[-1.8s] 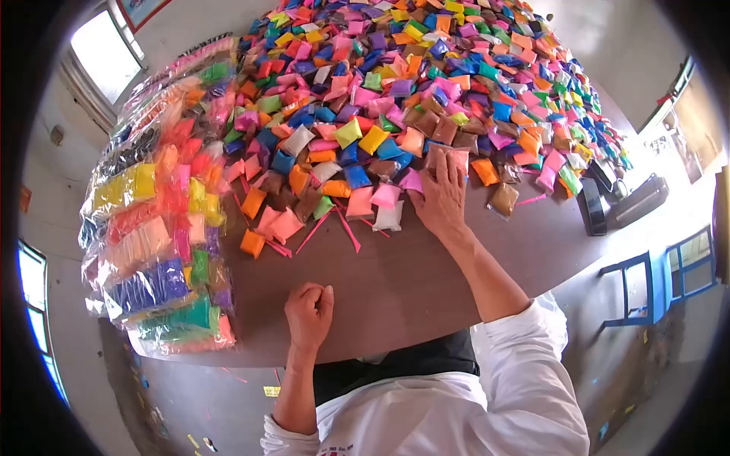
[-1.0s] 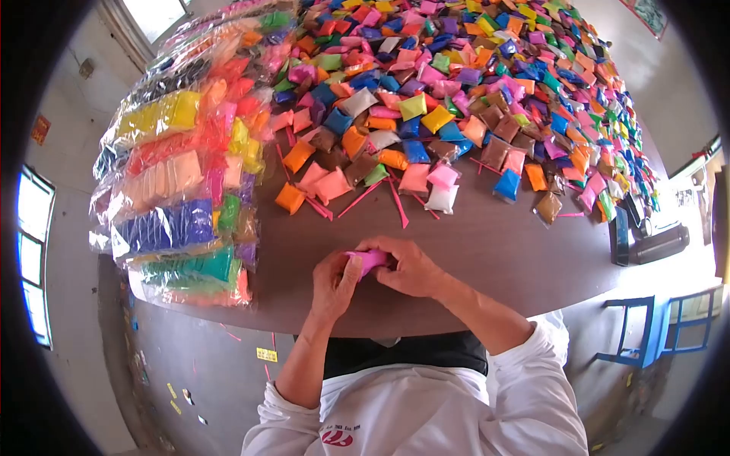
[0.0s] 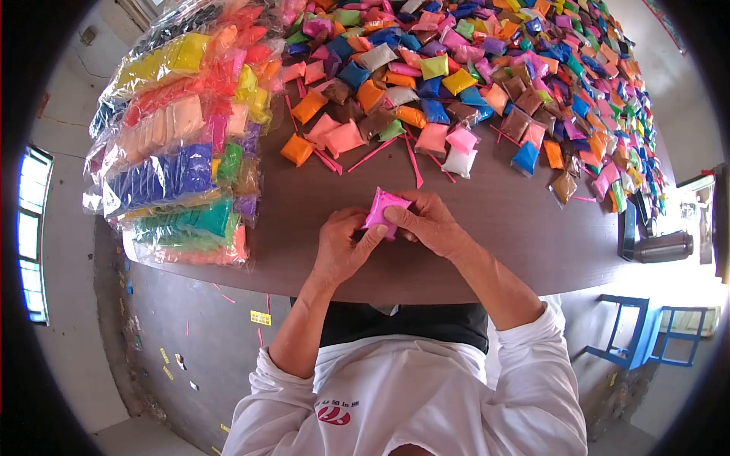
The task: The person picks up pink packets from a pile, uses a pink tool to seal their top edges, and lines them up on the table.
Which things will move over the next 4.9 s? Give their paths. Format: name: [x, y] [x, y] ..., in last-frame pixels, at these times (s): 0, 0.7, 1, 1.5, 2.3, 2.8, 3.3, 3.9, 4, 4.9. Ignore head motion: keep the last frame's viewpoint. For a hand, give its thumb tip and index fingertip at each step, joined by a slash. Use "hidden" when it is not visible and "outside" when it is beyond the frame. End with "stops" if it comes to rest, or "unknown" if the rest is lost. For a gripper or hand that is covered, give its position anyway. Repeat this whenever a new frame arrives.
right hand: [388, 214]/[379, 210] [389, 215]/[379, 212] [389, 212]/[379, 213] [392, 211]/[382, 203] [382, 211]/[380, 202] [372, 227]/[372, 209] [307, 316]/[302, 308] [369, 248]/[378, 257] [385, 230]/[412, 225] [402, 222]/[392, 219]

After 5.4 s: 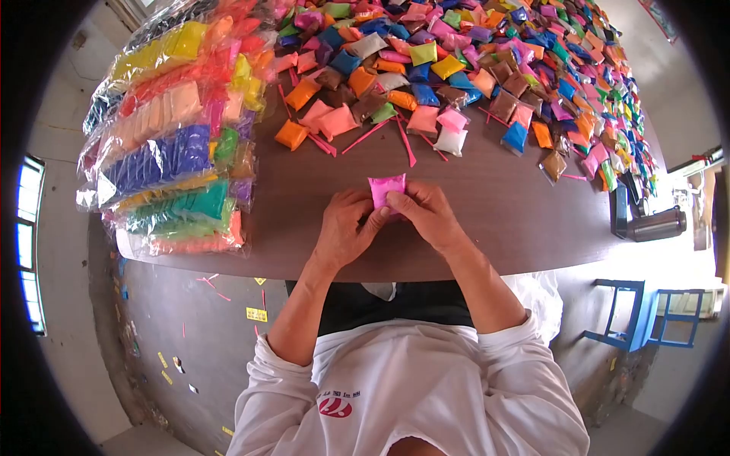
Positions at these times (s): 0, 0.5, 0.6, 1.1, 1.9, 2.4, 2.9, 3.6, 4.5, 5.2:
bright pink packet: [387, 193] [385, 198] [383, 203] [382, 207] [374, 191] [369, 188] [369, 189] [370, 190] [360, 196] [350, 188]
thin pink plastic tool: [405, 141] [405, 141] [405, 141] [405, 141] [405, 141] [405, 166] [414, 168] [414, 175] [411, 148] [411, 163]
left hand: [390, 210]/[379, 212] [380, 204]/[371, 212] [379, 203]/[372, 212] [377, 202]/[371, 204] [370, 196]/[373, 202] [362, 194]/[371, 201] [364, 194]/[371, 203] [365, 193]/[369, 203] [367, 198]/[366, 202] [352, 188]/[365, 196]
right hand: [392, 192]/[386, 199] [393, 194]/[388, 195] [390, 197]/[384, 196] [399, 189]/[384, 184] [413, 151]/[421, 143] [418, 180]/[428, 172] [431, 183]/[429, 170] [415, 183]/[404, 189] [397, 145]/[379, 170] [390, 172]/[382, 168]

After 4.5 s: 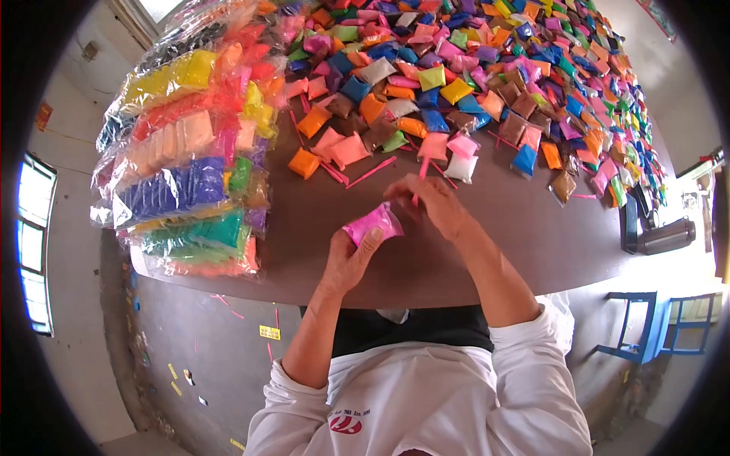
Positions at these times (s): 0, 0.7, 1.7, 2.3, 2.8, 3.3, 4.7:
thin pink plastic tool: [421, 179] [423, 197] [422, 190] [422, 189] [421, 189] [420, 190] [419, 201]
left hand: [379, 230]/[378, 232] [364, 221]/[377, 226] [372, 224]/[377, 230] stops
right hand: [407, 178]/[391, 201] [401, 206]/[393, 201] [402, 199]/[398, 206] [401, 199]/[397, 207] [404, 197]/[399, 207] [404, 197]/[398, 207] [396, 202]/[388, 203]

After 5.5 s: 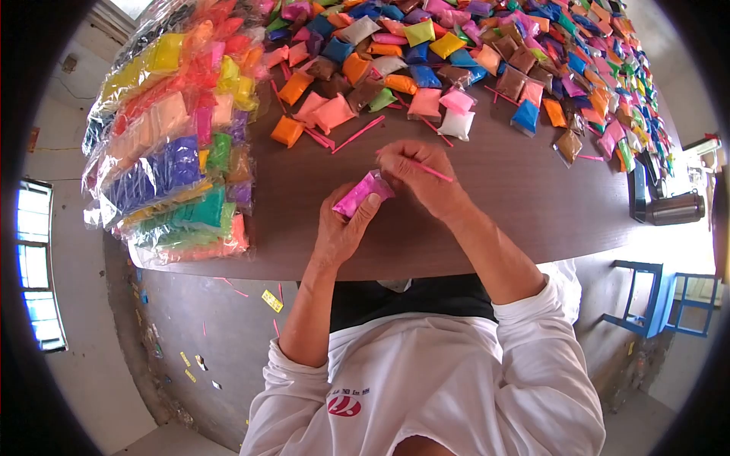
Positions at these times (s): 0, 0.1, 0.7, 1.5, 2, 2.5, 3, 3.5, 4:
thin pink plastic tool: [420, 166] [437, 155] [412, 175] [413, 174] [414, 173] [414, 172] [418, 170] [413, 173] [427, 159]
left hand: [376, 195]/[373, 192] [374, 195]/[371, 194] [357, 189]/[367, 193] [362, 191]/[371, 193] stops
right hand: [385, 158]/[381, 166] [400, 144]/[393, 153] [375, 176]/[370, 180] [375, 176]/[372, 184] [375, 176]/[372, 183] [376, 178]/[375, 188] [378, 173]/[376, 181] [375, 177]/[372, 183] [414, 161]/[395, 161]

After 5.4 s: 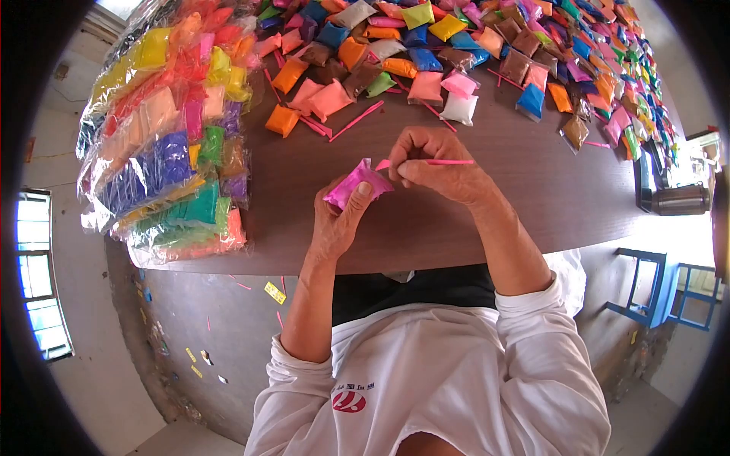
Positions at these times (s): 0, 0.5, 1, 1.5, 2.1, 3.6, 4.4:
thin pink plastic tool: [427, 162] [421, 164] [432, 154] [423, 162] [430, 151] [421, 159] [411, 155]
right hand: [404, 169]/[398, 167] [395, 167]/[387, 163] [417, 155]/[402, 159] [404, 167]/[387, 169] [414, 155]/[397, 148] [396, 168]/[394, 169] [386, 153]/[381, 161]

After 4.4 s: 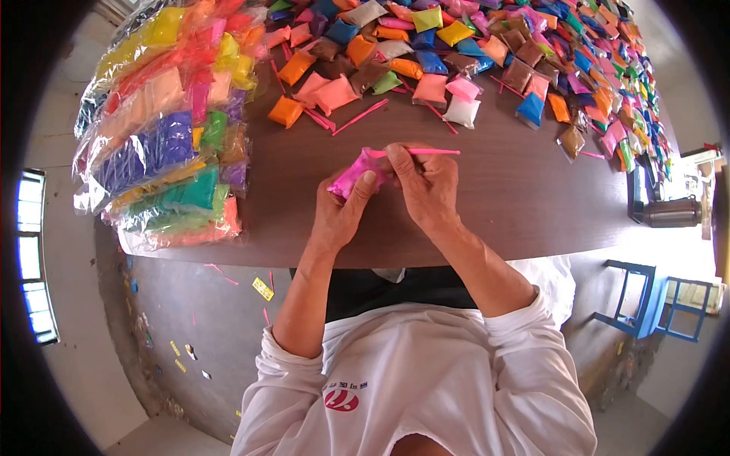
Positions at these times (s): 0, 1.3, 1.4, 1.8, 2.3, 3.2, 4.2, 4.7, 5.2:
thin pink plastic tool: [415, 152] [427, 155] [425, 156] [429, 155] [418, 165] [439, 151] [432, 165] [422, 162] [421, 151]
right hand: [392, 148]/[385, 156] [405, 157]/[399, 162] [402, 158]/[397, 162] [407, 156]/[401, 160] [389, 165]/[392, 159] [417, 140]/[423, 144] [403, 166]/[406, 165] [399, 167]/[399, 161] [397, 163]/[397, 159]

